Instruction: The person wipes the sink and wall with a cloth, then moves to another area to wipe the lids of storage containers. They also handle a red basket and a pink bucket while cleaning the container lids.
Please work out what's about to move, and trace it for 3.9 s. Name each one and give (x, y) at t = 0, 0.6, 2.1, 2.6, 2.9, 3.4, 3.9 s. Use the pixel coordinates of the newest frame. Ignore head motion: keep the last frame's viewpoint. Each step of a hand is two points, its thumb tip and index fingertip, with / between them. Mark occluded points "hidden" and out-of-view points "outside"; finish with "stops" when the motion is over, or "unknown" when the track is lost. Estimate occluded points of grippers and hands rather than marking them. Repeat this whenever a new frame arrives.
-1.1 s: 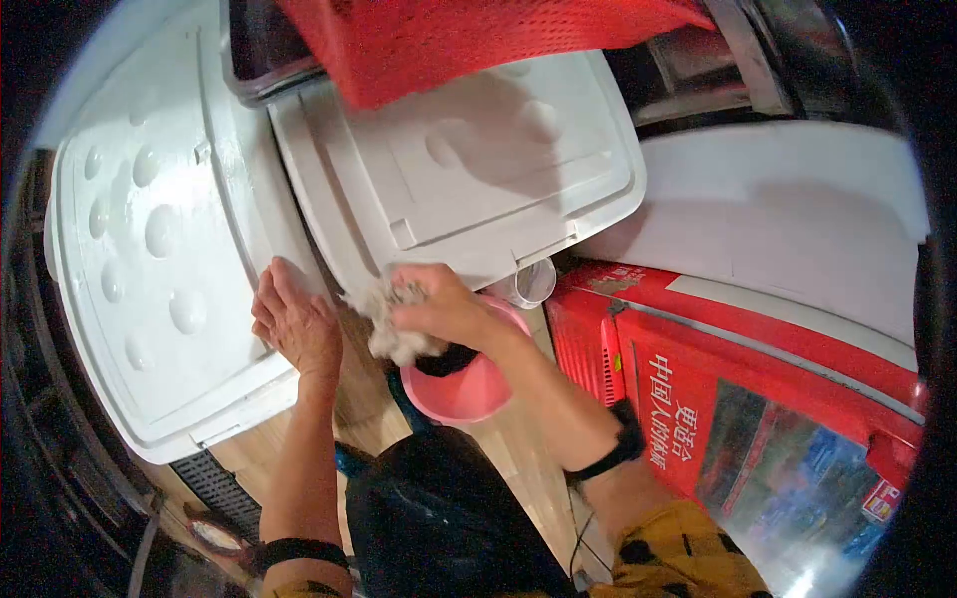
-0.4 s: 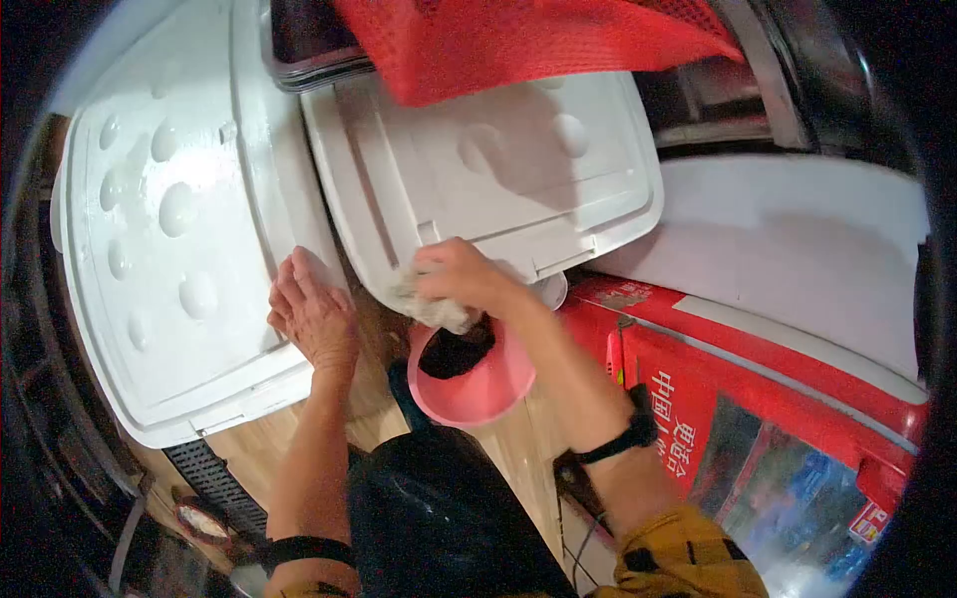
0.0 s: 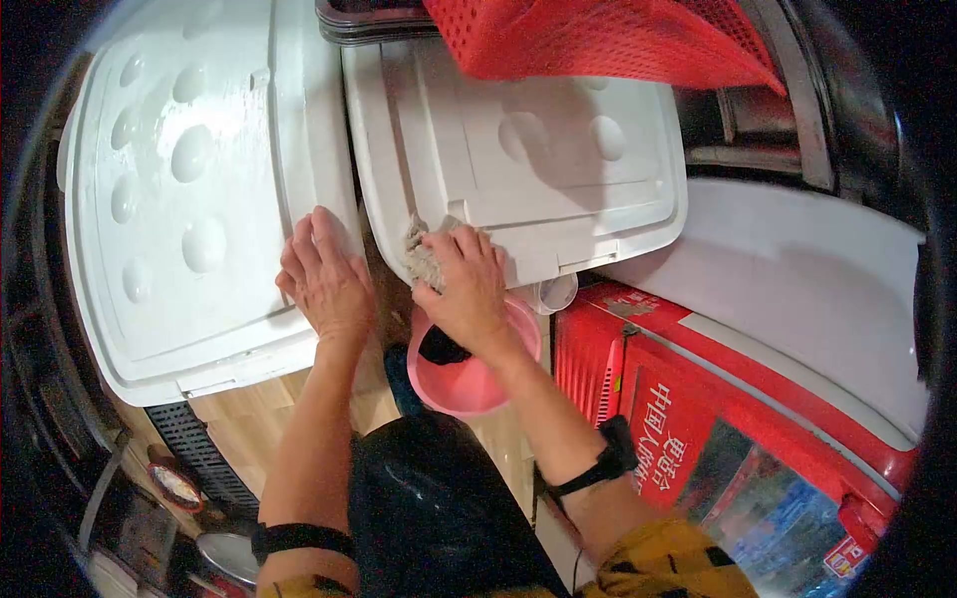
beige cleaning cloth: (426, 254) (421, 268) (494, 280) (475, 214) stops
pink plastic bucket: (467, 363) (467, 363) (467, 363) (467, 363) (482, 337) (436, 345) (273, 402)
left hand: (348, 261)/(317, 211) (345, 257)/(314, 212) (337, 260)/(313, 224) (318, 471)/(314, 455) (292, 508)/(289, 498) (308, 506)/(306, 497) (297, 547)/(293, 541)
right hand: (434, 276)/(432, 236) (444, 274)/(435, 244) (498, 295)/(502, 265) (445, 384)/(459, 354) (483, 389)/(495, 387) (453, 388)/(452, 397) (293, 425)/(296, 418)

